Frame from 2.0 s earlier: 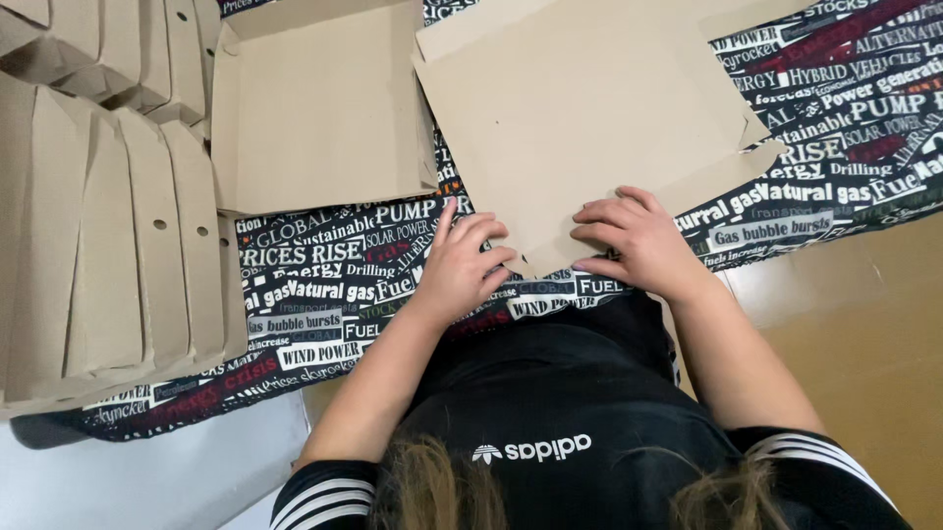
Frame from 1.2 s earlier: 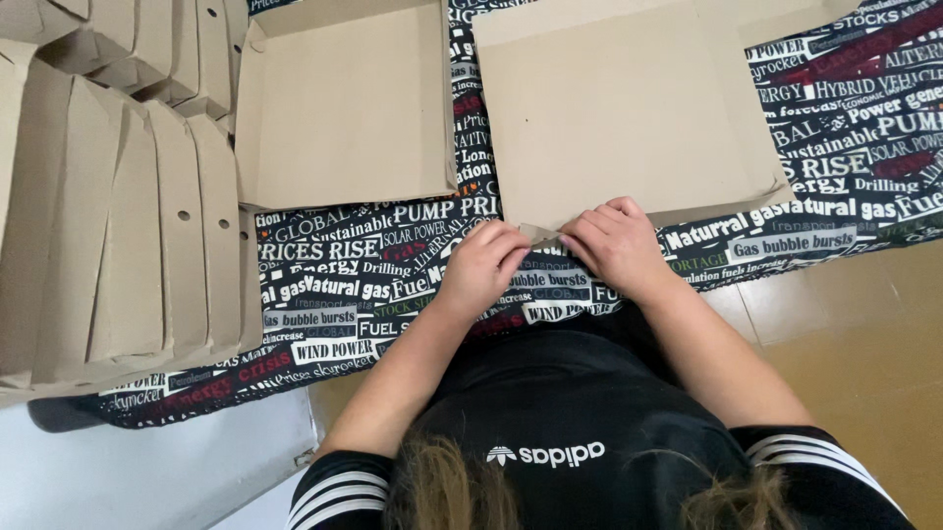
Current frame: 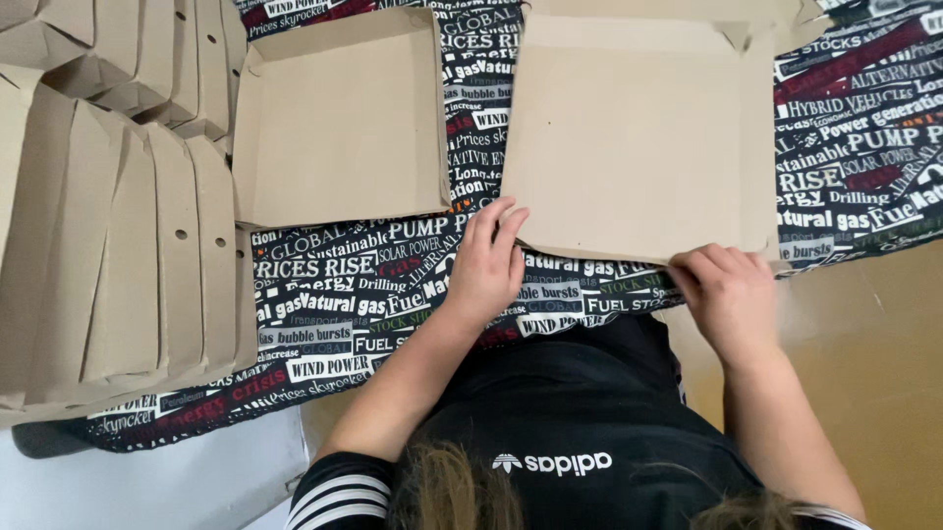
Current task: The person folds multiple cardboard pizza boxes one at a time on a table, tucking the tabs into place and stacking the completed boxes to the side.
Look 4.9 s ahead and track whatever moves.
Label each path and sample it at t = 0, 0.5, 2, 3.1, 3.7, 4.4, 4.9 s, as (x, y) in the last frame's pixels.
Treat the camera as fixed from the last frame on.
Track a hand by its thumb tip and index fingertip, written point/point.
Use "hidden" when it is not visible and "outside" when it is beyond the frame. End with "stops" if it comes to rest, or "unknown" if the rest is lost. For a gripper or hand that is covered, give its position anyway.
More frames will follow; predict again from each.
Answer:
cardboard pizza box lid: (642, 135) (630, 180) (621, 147) (645, 186) (603, 175) (614, 141) (615, 141)
left hand: (519, 246)/(527, 215) (502, 231)/(512, 227) (524, 278)/(519, 280) (540, 276)/(561, 252) (539, 296)/(548, 285) (531, 293)/(526, 288) (523, 267)/(515, 272)
right hand: (669, 262)/(677, 265) (591, 334)/(585, 293) (585, 265)/(599, 261) (598, 298)/(608, 294) (627, 324)/(616, 293) (586, 256)/(598, 239) (580, 259)/(591, 253)

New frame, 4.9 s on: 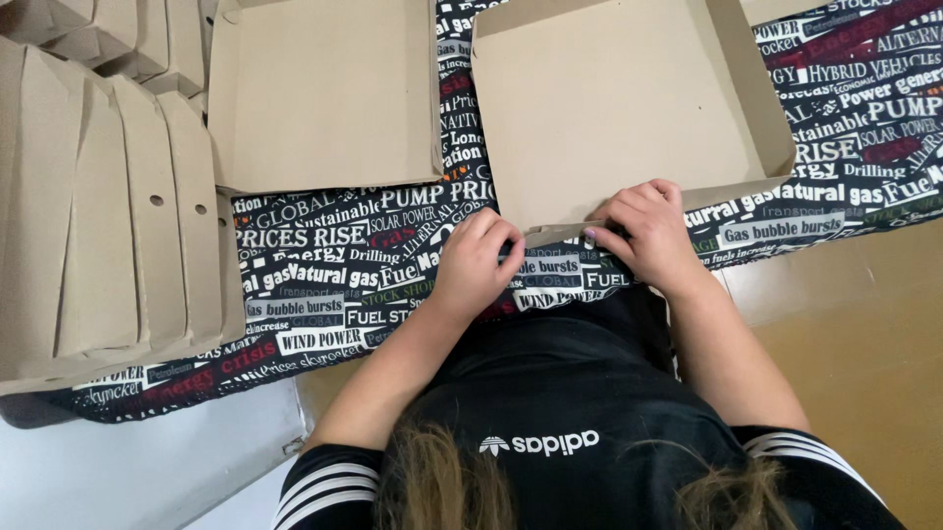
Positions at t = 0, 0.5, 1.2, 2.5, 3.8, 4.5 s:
cardboard pizza box lid: (626, 103) (627, 99) (632, 115) (587, 122) (390, 7) (417, 131)
left hand: (523, 239)/(516, 244) (528, 241)/(519, 245) (533, 237)/(528, 229) (468, 234)/(470, 231) (543, 230)/(564, 192) (377, 278)/(336, 228)
right hand: (584, 231)/(595, 225) (583, 231)/(593, 228) (573, 242)/(578, 241) (698, 229)/(700, 202) (570, 147)/(595, 77) (575, 148)/(547, 131)

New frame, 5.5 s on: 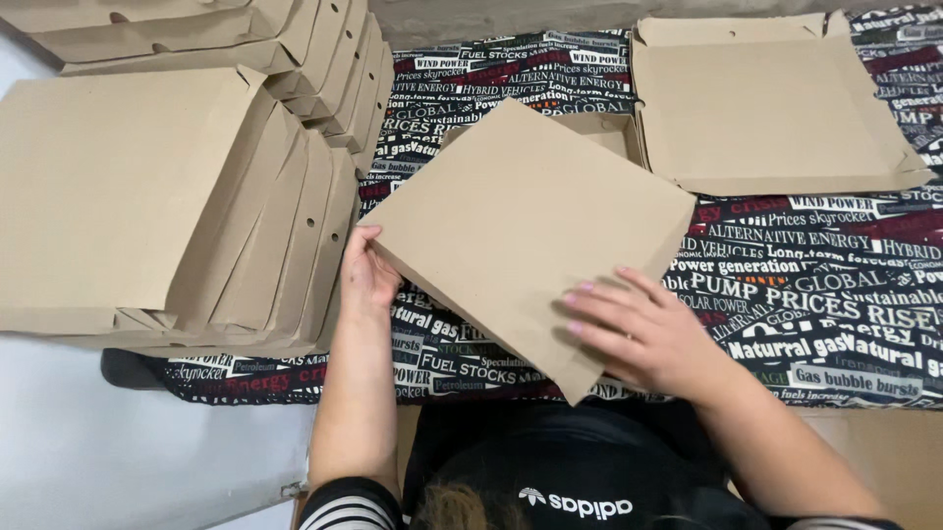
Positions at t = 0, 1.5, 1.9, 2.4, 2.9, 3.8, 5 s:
cardboard pizza box lid: (530, 238) (549, 174) (543, 201) (544, 227) (547, 220) (548, 217) (560, 217)
left hand: (376, 223)/(381, 217) (447, 161)/(438, 163) (441, 184)/(415, 177) (449, 238)/(429, 226) (484, 264)/(448, 225) (645, 318)/(668, 260) (468, 270)/(440, 249)
right hand: (579, 351)/(556, 337) (566, 262)/(552, 250) (573, 292)/(550, 281) (640, 281)/(648, 252) (661, 271)/(656, 259) (668, 278)/(667, 283) (650, 276)/(654, 259)

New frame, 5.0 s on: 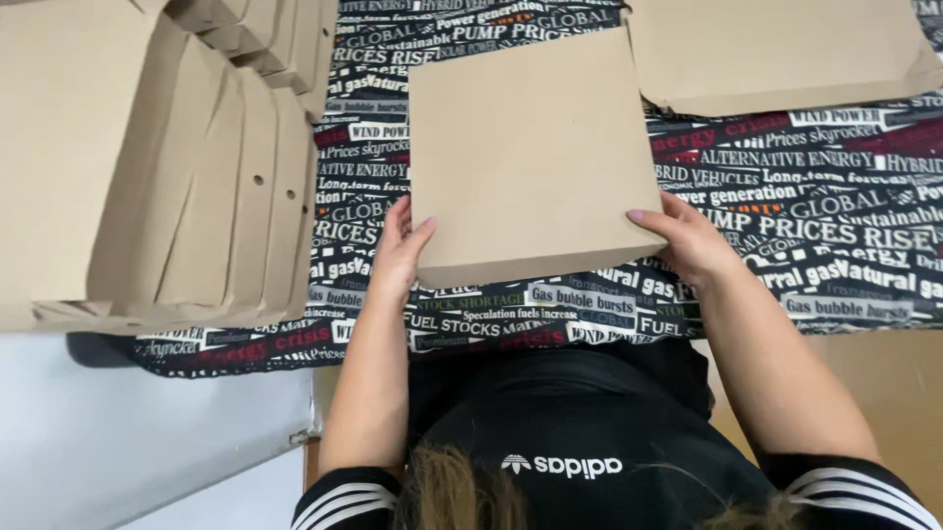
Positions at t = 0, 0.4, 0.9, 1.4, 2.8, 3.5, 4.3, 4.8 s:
cardboard pizza box lid: (533, 155) (515, 104) outside outside (57, 190) stops
cardboard box blank with round hole: (781, 44) (781, 44) (781, 44) (781, 44) (680, 55) (526, 149) stops
left hand: (436, 222)/(406, 199) (365, 238)/(355, 200) outside outside (423, 271)/(405, 243) (474, 295)/(471, 296) (472, 281)/(466, 287) (471, 281)/(470, 263)
right hand: (629, 215)/(635, 195) (685, 209)/(645, 176) (642, 209)/(598, 183) (646, 193)/(613, 170) (560, 176)/(559, 170) (542, 240)/(550, 234) (531, 247)/(541, 241) (523, 252)/(534, 248)

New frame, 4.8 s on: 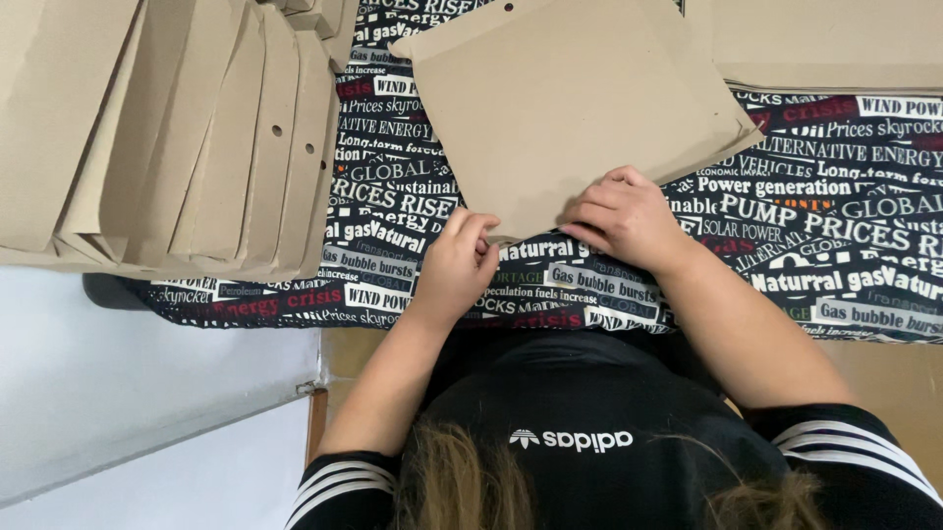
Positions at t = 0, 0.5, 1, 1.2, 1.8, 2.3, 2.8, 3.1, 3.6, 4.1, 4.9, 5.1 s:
cardboard box blank with round hole: (572, 106) (579, 104) (512, 113) (503, 126) (484, 131) (559, 118) (593, 124) (594, 121) (597, 122) (597, 122) (538, 141) (523, 139)
left hand: (494, 249)/(496, 230) (498, 250)/(498, 239) (545, 261)/(549, 230) (522, 268)/(518, 264) (490, 290)/(486, 292) (499, 286)/(480, 245) (478, 267)/(461, 254) (477, 265)/(471, 270) (488, 261)/(489, 261) (490, 263)/(494, 246) (471, 256)/(482, 254) (464, 266)/(471, 256)
right hand: (554, 224)/(566, 220) (561, 225)/(571, 220) (557, 257)/(565, 255) (565, 279)/(554, 246) (529, 236)/(534, 228) (540, 237)/(551, 228) (540, 244)/(551, 240) (538, 241)/(548, 234) (530, 249)/(538, 247) (531, 255)/(537, 253) (581, 290)/(571, 257) (590, 288)/(575, 248)

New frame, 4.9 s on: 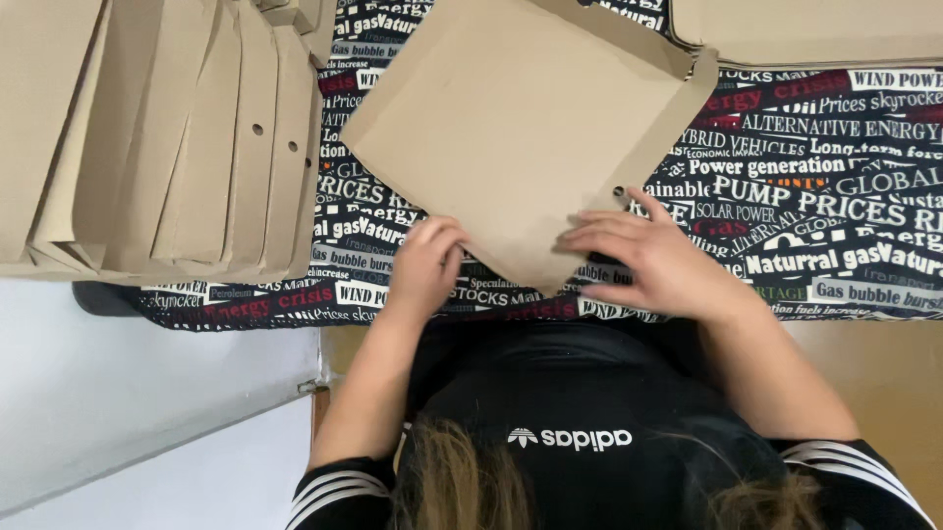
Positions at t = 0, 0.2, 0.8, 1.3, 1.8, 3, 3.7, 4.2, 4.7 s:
cardboard box blank with round hole: (523, 132) (509, 132) (501, 132) (496, 126) (495, 114) (498, 112) (508, 142) (480, 129) (566, 113)
left hand: (464, 251)/(475, 249) (457, 262)/(464, 252) (461, 282)/(460, 281) (450, 279)/(448, 282) (463, 281)/(465, 282) (478, 264)/(467, 252) (524, 282)/(520, 248) (542, 289)/(519, 272) (492, 260)/(482, 259)
right hand: (574, 282)/(564, 249) (585, 279)/(567, 240) (514, 291)/(511, 253) (489, 289)/(487, 256) (483, 245)/(503, 233) (489, 254)/(503, 247) (546, 251)/(537, 246) (542, 242)/(549, 229) (530, 246)/(537, 241)

